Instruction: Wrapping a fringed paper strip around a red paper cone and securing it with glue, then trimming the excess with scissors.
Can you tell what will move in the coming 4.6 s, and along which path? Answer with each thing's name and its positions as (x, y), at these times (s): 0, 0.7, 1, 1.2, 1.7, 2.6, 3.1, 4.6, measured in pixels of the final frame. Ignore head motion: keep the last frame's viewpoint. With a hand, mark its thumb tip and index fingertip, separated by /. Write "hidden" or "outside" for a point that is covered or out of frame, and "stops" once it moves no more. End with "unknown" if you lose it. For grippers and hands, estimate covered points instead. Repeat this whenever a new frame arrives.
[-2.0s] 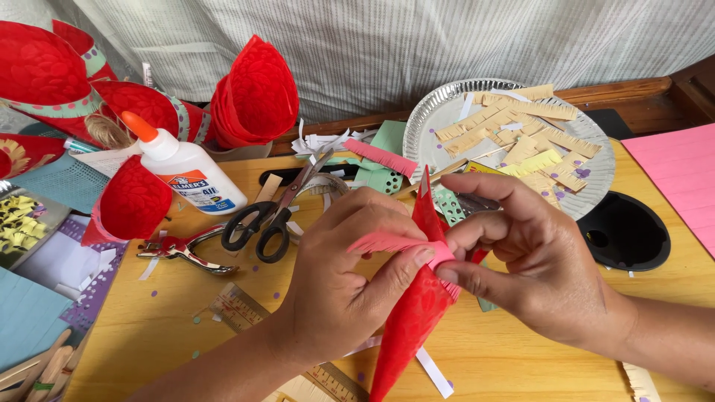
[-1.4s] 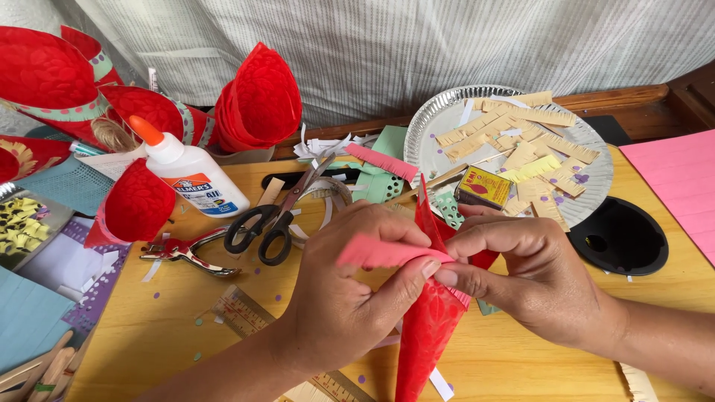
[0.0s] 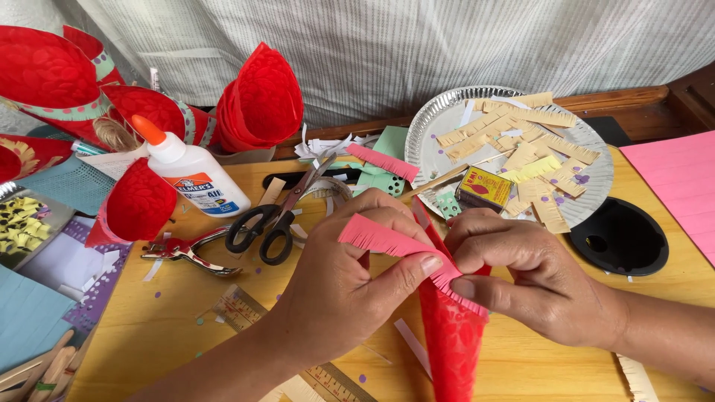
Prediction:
red paper cone: (452, 329) (435, 342) (434, 342) (430, 341) (430, 323) (417, 329) (407, 306) (424, 245)
pink fringed paper strip: (419, 250) (429, 268) (431, 269) (430, 267) (437, 265) (442, 270) (431, 266) (458, 331)
left hand: (437, 254)/(433, 256) (447, 264)/(447, 264) (448, 268)/(445, 265) (448, 266)/(442, 266) (428, 242)/(423, 250) (430, 251)/(432, 252) (429, 251)/(426, 244) (453, 294)/(446, 295)
right hand: (454, 286)/(449, 299) (450, 302)/(463, 311) (451, 296)/(463, 312) (453, 303)/(469, 313) (441, 294)/(424, 243) (452, 303)/(459, 191) (445, 304)/(444, 180) (450, 284)/(423, 219)

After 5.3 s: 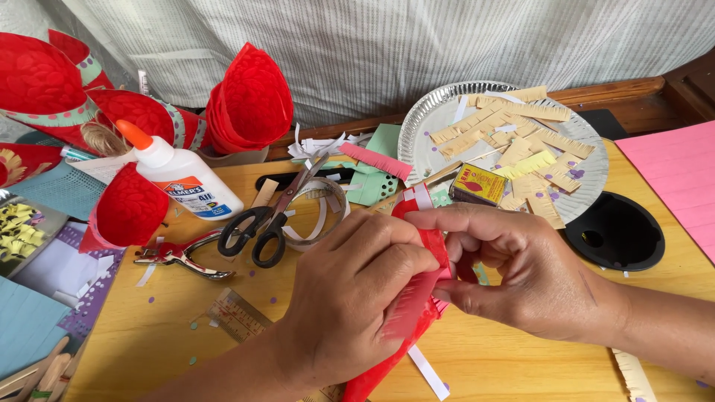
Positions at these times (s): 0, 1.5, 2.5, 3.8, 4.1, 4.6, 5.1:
pink fringed paper strip: (416, 296) (424, 258) (419, 249) (416, 262) (420, 267) (417, 263) (413, 256)
left hand: (444, 277)/(427, 267) (418, 248)/(420, 251) (414, 247)/(416, 242) (409, 245)/(401, 253) (414, 253)/(404, 263) (402, 245)/(392, 254) (394, 247)/(389, 257)
right hand: (434, 290)/(405, 220) (423, 284)/(407, 271) (421, 291)/(400, 271) (420, 306)/(404, 293) (422, 279)/(419, 303) (420, 289)/(424, 306) (421, 270)/(418, 291)

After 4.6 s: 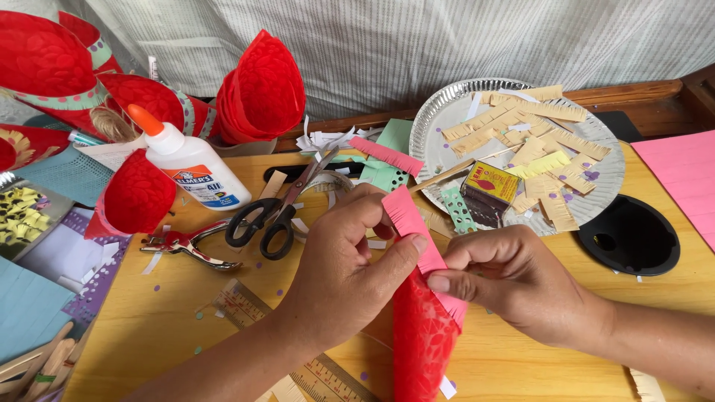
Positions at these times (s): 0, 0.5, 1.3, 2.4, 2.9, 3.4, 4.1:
red paper cone: (422, 326) (433, 323) (461, 311) (485, 319) (500, 325) (506, 328) (505, 340)
pink fringed paper strip: (430, 257) (427, 250) (460, 266) (478, 292) (479, 292) (472, 298) (463, 311)
left hand: (417, 238)/(406, 247) (409, 240)/(404, 249) (416, 294)/(436, 277) (412, 237)/(418, 210) (415, 247)/(416, 256) (409, 247)/(406, 264) (411, 264)/(423, 270)
right hand: (432, 283)/(435, 300) (434, 264)/(430, 285) (466, 256)/(448, 228) (467, 259)/(462, 266) (475, 260)/(457, 267) (466, 262)/(448, 274) (461, 277)/(441, 286)

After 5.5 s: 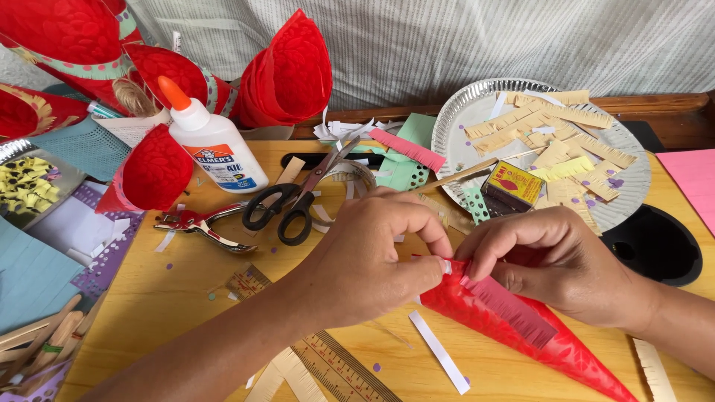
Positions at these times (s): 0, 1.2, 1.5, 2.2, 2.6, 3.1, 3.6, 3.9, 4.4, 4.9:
red paper cone: (520, 333) (507, 330) (508, 335) (502, 325) (464, 257) (340, 205) (398, 231) (385, 241) (426, 232) (412, 232)
pink fringed paper strip: (505, 305) (481, 301) (480, 306) (497, 295) (530, 239) (449, 199) (474, 204) (469, 227) (500, 233) (478, 231)
left hand: (430, 265)/(441, 266) (435, 265)/(429, 273) (434, 269)/(425, 275) (454, 235)/(445, 254) (433, 210)/(419, 225) (348, 142)/(367, 143) (439, 112)/(414, 140) (418, 129)/(404, 147) (417, 130)/(392, 150) (396, 113)/(383, 126)
right hand: (479, 274)/(474, 285) (463, 272)/(455, 275) (459, 277)/(452, 278) (478, 262)/(470, 266) (507, 200)/(508, 199) (464, 137)/(442, 145) (446, 146)/(458, 83) (443, 163)/(434, 86) (536, 122)/(445, 179) (508, 189)/(437, 159)

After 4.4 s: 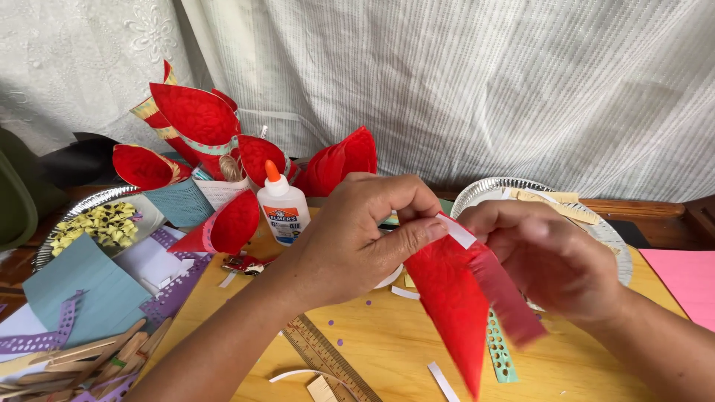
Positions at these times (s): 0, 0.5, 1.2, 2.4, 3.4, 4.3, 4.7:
red paper cone: (451, 293) (441, 293) (474, 292) (480, 303) (481, 313) (479, 299) (483, 299)
pink fringed paper strip: (503, 296) (488, 292) (454, 270) (446, 273) (452, 291) (439, 263) (440, 260)
left hand: (449, 224)/(431, 234) (437, 213)/(426, 219) (440, 224)/(432, 239) (439, 225)/(431, 245) (441, 239)/(430, 251) (407, 290)/(403, 240) (429, 265)/(403, 268)
right hand: (524, 227)/(465, 257) (511, 270)/(459, 243) (475, 249)/(468, 243) (470, 252)/(465, 247) (466, 262)/(453, 255) stops

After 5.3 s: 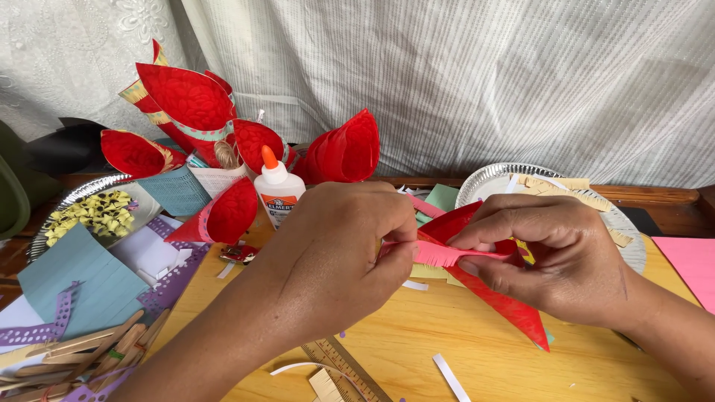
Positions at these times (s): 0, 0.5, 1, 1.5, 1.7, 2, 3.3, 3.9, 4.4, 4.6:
red paper cone: (495, 290) (498, 296) (495, 308) (489, 320) (481, 324) (488, 320) (477, 306) (460, 287) (433, 202) (435, 195)
pink fringed paper strip: (438, 255) (439, 258) (437, 261) (456, 269) (447, 273) (452, 271) (441, 251) (427, 233) (418, 200) (424, 192)
left hand: (402, 242)/(390, 259) (390, 238)/(378, 259) (410, 253)/(430, 232) (421, 249)/(408, 267) (433, 260)/(417, 267) (440, 251)/(393, 267) (428, 221)/(428, 235) (401, 218)/(392, 229) (369, 163)/(388, 147) (368, 170)/(387, 157)
right hand: (464, 263)/(449, 252) (464, 267)/(450, 259) (453, 269)/(444, 270) (480, 231)/(464, 272) (456, 267)/(460, 281) (460, 263)/(467, 279) (454, 251)/(458, 266) (475, 232)/(447, 224) (430, 252)/(424, 205) (431, 243)/(429, 195)

